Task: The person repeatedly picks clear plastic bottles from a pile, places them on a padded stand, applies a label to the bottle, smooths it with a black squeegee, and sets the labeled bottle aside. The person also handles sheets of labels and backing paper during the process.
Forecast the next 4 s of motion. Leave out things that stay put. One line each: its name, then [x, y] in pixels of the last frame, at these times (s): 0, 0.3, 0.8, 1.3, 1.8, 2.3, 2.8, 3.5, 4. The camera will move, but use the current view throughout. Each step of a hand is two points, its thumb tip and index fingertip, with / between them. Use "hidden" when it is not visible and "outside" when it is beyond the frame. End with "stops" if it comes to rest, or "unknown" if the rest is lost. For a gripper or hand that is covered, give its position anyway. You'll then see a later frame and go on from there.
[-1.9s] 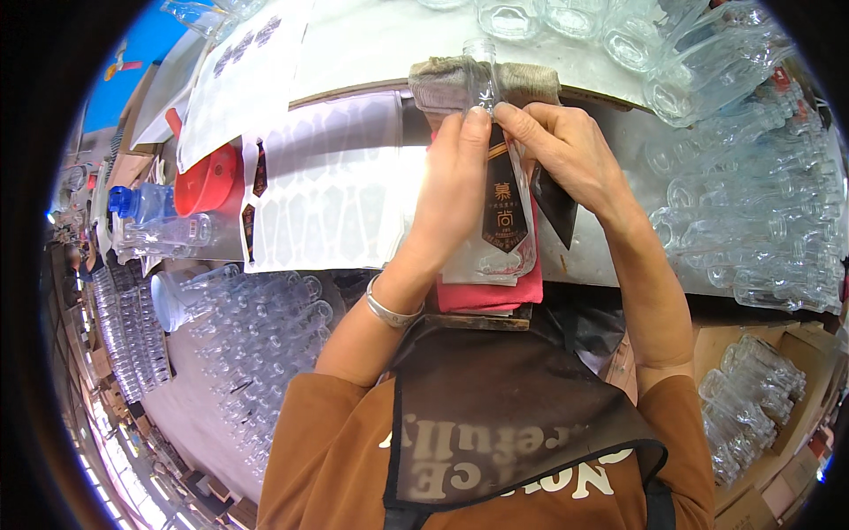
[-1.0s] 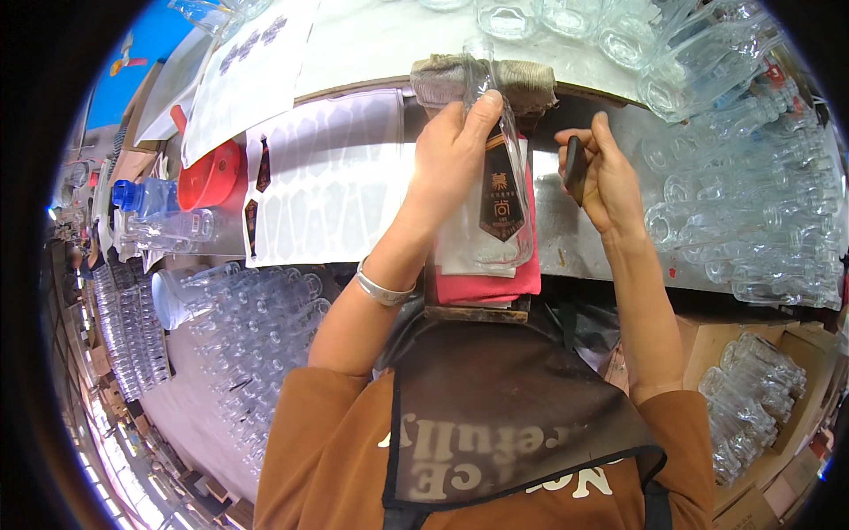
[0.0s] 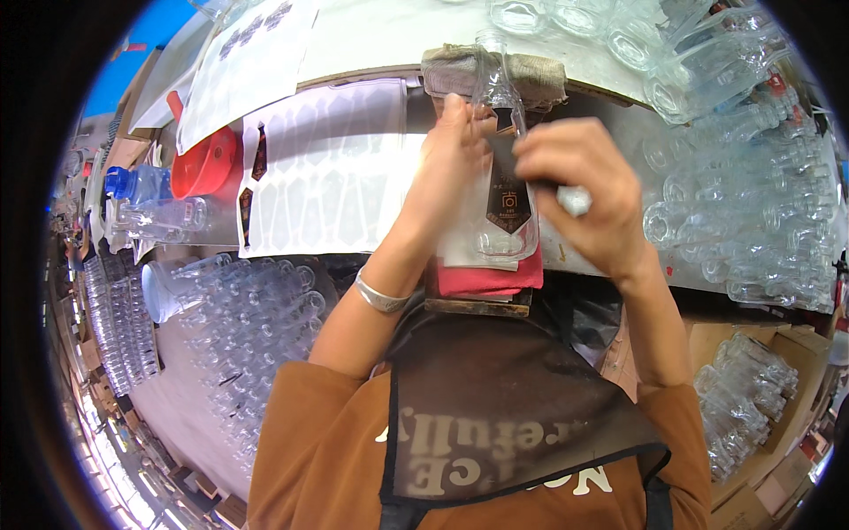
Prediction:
black squeegee: [533, 166] [487, 209] [505, 201] [530, 242] [556, 48] [596, 119] [565, 129] [555, 101] [518, 159]
left hand: [447, 93]/[489, 107] [416, 133]/[435, 111] [497, 261]/[445, 156] [484, 258]/[431, 146] [500, 259]/[451, 142] [507, 179]/[498, 93] [498, 194]/[498, 115] [497, 220]/[464, 108] [492, 257]/[446, 140]
right hand: [542, 176]/[530, 156] [505, 228]/[484, 213] [531, 182]/[516, 160] [555, 255]/[541, 239] [553, 56]/[557, 22] [607, 105]/[606, 78] [570, 118]/[572, 85] [554, 104]/[542, 67] [531, 153]/[511, 125]

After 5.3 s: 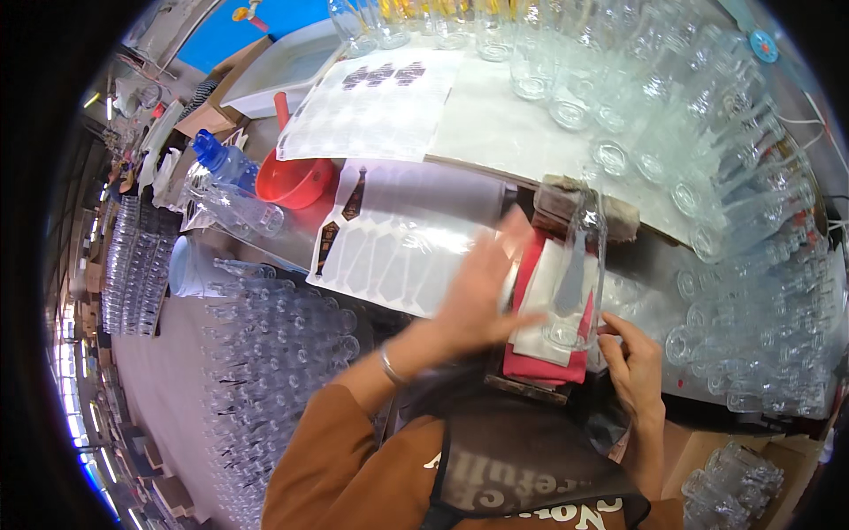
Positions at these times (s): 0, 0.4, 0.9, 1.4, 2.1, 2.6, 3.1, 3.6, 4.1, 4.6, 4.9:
clear barcode label: [410, 74] [410, 74] [388, 94] [397, 96] [400, 91] [399, 93] [403, 131] [429, 172] [581, 293] [577, 289] [576, 286]
left hand: [541, 312]/[526, 226] [423, 110]/[397, 87] [418, 118]/[392, 96] [278, 173]/[276, 176] [423, 121]/[400, 92] [415, 133]/[390, 102] [414, 167]/[410, 143] [428, 178]/[434, 164] [561, 365]/[582, 309] [557, 291]/[581, 247] [560, 295]/[579, 254]
right hand: [604, 339]/[606, 314] [608, 336]/[617, 307] [572, 359]/[597, 302] [585, 357]/[599, 312] [579, 362]/[602, 309] [581, 350]/[602, 301] [574, 351]/[598, 304] [568, 348]/[593, 301] [565, 344]/[591, 296] [577, 344]/[596, 298] [589, 293]/[587, 270]

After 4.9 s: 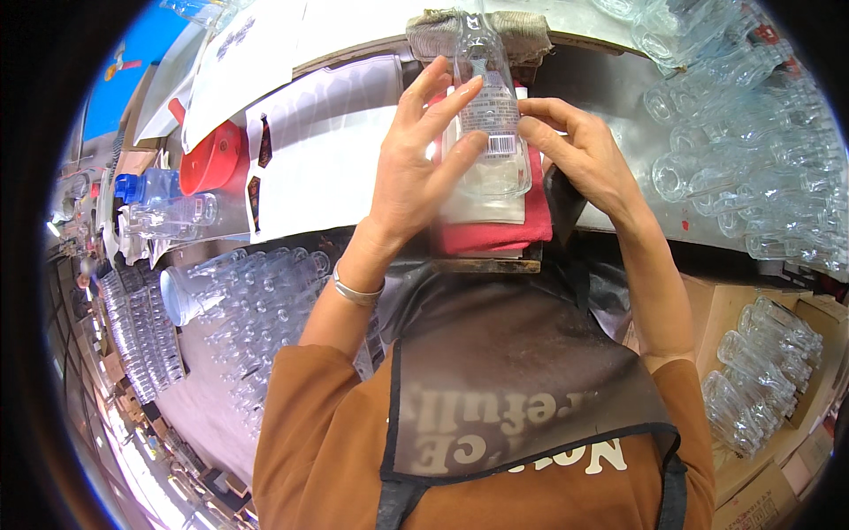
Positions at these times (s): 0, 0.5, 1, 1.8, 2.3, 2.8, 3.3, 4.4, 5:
clear bottle: [487, 106] [489, 109] [490, 107] [493, 112] [496, 112] [490, 116] [480, 111] [445, 131] outside
black squeegee: [562, 205] [557, 201] [583, 123] [466, 52] [503, 19] [491, 98] [529, 178] [572, 207] [566, 163]
clear barcode label: [488, 119] [489, 119] [490, 117] [487, 119] [487, 119] [487, 119] [487, 119] [442, 140] outside
left hand: [481, 141]/[482, 84] [485, 141]/[481, 83] [488, 139]/[478, 83] [513, 198]/[411, 101] [505, 204]/[406, 108] [481, 203]/[435, 115] [473, 204]/[446, 120] [411, 34]/[407, 12] unknown
right hand: [518, 128]/[517, 107] [512, 127]/[511, 111] [599, 87]/[571, 93] [469, 75]/[454, 46] [502, 66]/[493, 48] [512, 102]/[508, 77] [534, 190]/[528, 161] [578, 214]/[577, 195] [572, 159]/[573, 137]

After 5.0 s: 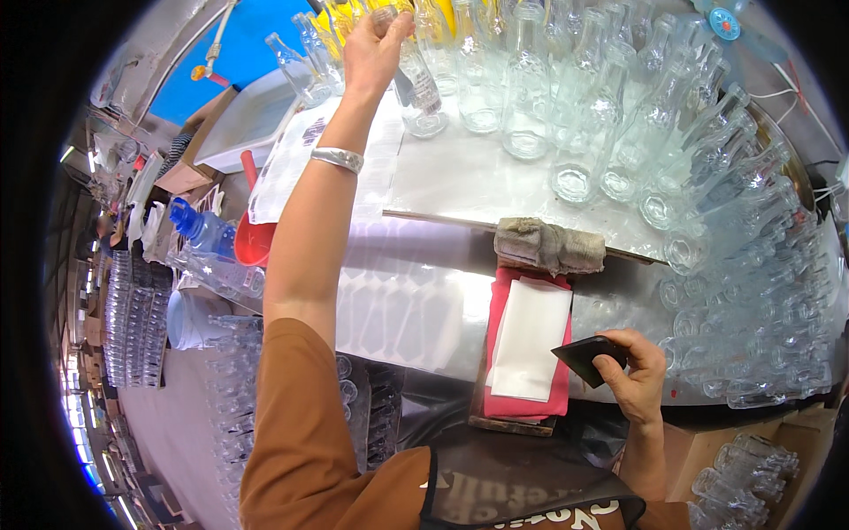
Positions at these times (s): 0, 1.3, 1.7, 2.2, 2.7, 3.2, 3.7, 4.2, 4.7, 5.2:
clear bottle: [414, 79] [534, 298] [540, 299] hidden hidden hidden hidden hidden hidden hidden
black squeegee: [589, 359] [570, 395] [574, 401] hidden hidden hidden hidden hidden hidden [569, 402]
black tie-shaped label: [329, 253] [329, 253] [329, 253] [329, 253] [369, 303] [365, 335] [551, 311] [541, 324] [539, 318] [539, 315]
left hand: [410, 22]/[391, 16] [536, 341]/[511, 272] [509, 368]/[515, 316] [518, 375]/[494, 308] [409, 361]/[377, 323] [363, 360]/[365, 353] [534, 345]/[542, 339] [538, 321]/[554, 274] [535, 331]/[525, 258] [526, 340]/[517, 285]
right hand: [594, 357]/[598, 339] [550, 342]/[547, 313] [568, 341]/[574, 308] [566, 358]/[578, 316] [601, 352]/[602, 325] [580, 373]/[591, 335] [541, 383]/[565, 329] [550, 340]/[562, 301] [551, 341]/[561, 300] [551, 342]/[558, 310]

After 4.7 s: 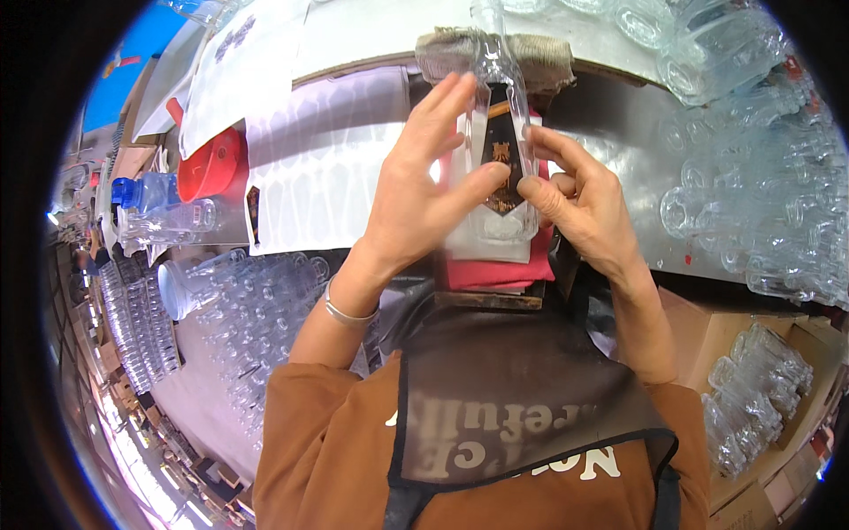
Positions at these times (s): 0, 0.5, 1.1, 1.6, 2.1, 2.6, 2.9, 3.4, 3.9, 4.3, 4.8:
black squeegee: hidden [559, 267] [561, 265] [595, 138] [578, 22] [567, 175] [578, 162] [569, 167] [577, 95] [534, 59] [488, 210]
left hand: [495, 172]/[464, 80] [486, 187]/[466, 122] [491, 188]/[466, 122] [494, 193]/[466, 122] [497, 195]/[463, 121] [524, 201]/[463, 113] [507, 169]/[454, 102] [480, 57]/[495, 107] [494, 87]/[493, 110] [527, 163]/[488, 106] [514, 265]/[452, 134]
right hand: [523, 187]/[531, 137] [521, 186]/[528, 149] [523, 189]/[528, 150] [625, 107]/[604, 104] [596, 13]/outside [504, 84]/[527, 109] [520, 71]/[521, 111] [519, 75]/[522, 114] [596, 77]/[582, 57] [547, 43]/[536, 19] [521, 223]/[491, 212]

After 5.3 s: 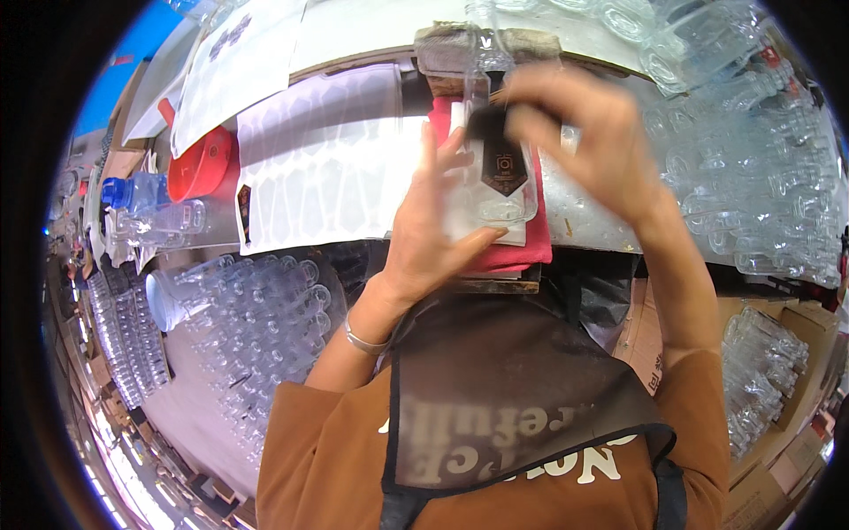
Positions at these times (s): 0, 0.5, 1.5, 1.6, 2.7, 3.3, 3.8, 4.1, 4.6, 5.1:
clear bottle: [499, 130] [491, 129] [496, 119] [501, 120] [521, 129] [512, 130] [499, 116] [497, 122] [494, 122] [493, 129]
black squeegee: [501, 122] [546, 258] [493, 170] [532, 72] hidden hidden hidden hidden hidden hidden
clear barcode label: [239, 29] [239, 29] [239, 29] [239, 29] [239, 29] [262, 77] [467, 88] [497, 140] stops
left hand: [498, 228]/[432, 121] [488, 233]/[426, 120] [500, 223]/[426, 122] [502, 228]/[426, 124] [291, 56]/[240, 41] [285, 97]/[266, 66] [469, 169]/[467, 86] [502, 220]/[514, 148] [483, 163]/[484, 92] [490, 165]/[493, 104]
right hand: [519, 123]/[509, 96] [553, 232]/[536, 216] [521, 184]/[502, 157] [543, 97]/[537, 60] [576, 181]/[577, 162] [551, 234]/[561, 167] [528, 220]/[538, 154] [525, 222]/[536, 155] [541, 214]/[546, 149] [511, 150]/[513, 116]

